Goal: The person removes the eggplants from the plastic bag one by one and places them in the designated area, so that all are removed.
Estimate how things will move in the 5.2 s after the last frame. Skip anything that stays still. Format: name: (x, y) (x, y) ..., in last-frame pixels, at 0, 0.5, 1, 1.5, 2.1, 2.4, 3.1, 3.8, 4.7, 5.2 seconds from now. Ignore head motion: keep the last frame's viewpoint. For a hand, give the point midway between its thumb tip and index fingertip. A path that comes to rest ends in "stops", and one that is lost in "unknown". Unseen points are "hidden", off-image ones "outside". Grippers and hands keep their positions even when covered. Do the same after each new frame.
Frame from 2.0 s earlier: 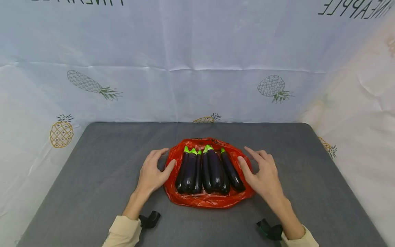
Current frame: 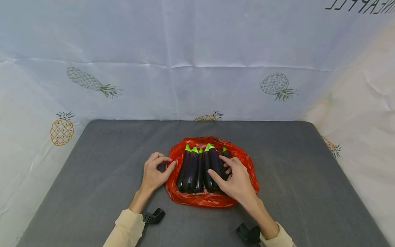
dark purple eggplant with green stem: (215, 165) (215, 165) (216, 163) (219, 161) (246, 146) (256, 146) (259, 151) stops
right hand: (214, 166) (215, 167) (217, 165) (221, 164) (250, 151) (261, 149) (264, 153) (264, 154) (262, 153) (257, 152)

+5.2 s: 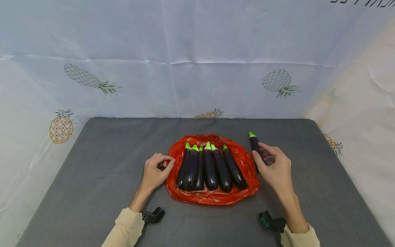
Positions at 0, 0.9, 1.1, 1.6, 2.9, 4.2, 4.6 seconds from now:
dark purple eggplant with green stem: (233, 167) (233, 167) (233, 167) (232, 165) (233, 164) (239, 156) (250, 153)
right hand: (258, 150) (232, 167) (231, 168) (233, 169) (235, 169) (241, 163) (253, 159)

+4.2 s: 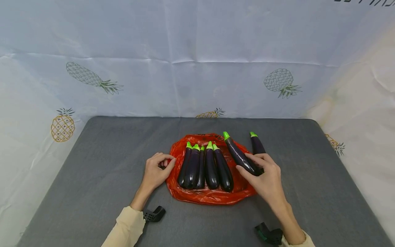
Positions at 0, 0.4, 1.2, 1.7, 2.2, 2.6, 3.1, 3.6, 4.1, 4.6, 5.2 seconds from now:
dark purple eggplant with green stem: (241, 156) (252, 152) (276, 149) (276, 150) (274, 150) (273, 149) stops
right hand: (242, 163) (255, 159) (279, 154) (281, 154) (281, 152) (280, 153) (276, 153) (276, 153) (276, 153) (276, 151) (265, 150)

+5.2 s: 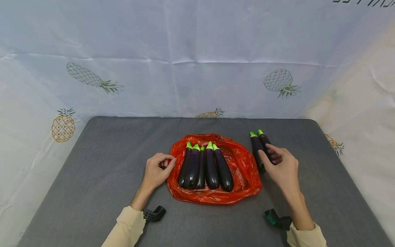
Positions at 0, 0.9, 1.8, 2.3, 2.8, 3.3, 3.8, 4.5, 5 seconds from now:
dark purple eggplant with green stem: (193, 167) (193, 167) (193, 167) (193, 167) (192, 165) (191, 164) (190, 161) (198, 156) (203, 154)
right hand: (265, 150) (232, 157) (203, 161) (193, 162) (192, 162) (189, 165) (188, 165) (197, 160) (202, 158)

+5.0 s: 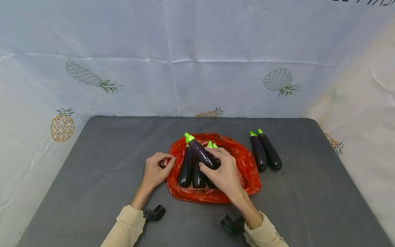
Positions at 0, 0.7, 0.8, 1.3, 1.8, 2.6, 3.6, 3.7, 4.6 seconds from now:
dark purple eggplant with green stem: (202, 153) (212, 151) (214, 150) (224, 147) (231, 146) (254, 138) (281, 141) (281, 143) (280, 148)
right hand: (202, 157) (212, 155) (214, 154) (225, 151) (233, 149) (257, 142) (288, 145) (287, 146) (285, 150)

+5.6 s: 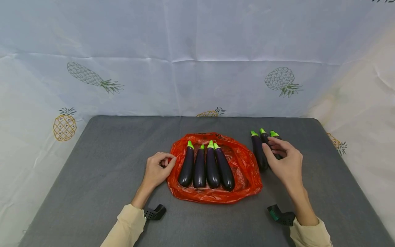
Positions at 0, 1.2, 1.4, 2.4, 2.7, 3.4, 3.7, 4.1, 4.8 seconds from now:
dark purple eggplant with green stem: (225, 167) (225, 167) (225, 167) (223, 166) (224, 167) (225, 162) (226, 161) (228, 159) (236, 151)
right hand: (269, 143) (230, 161) (226, 164) (223, 168) (223, 168) (226, 165) (227, 165) (229, 163) (239, 156)

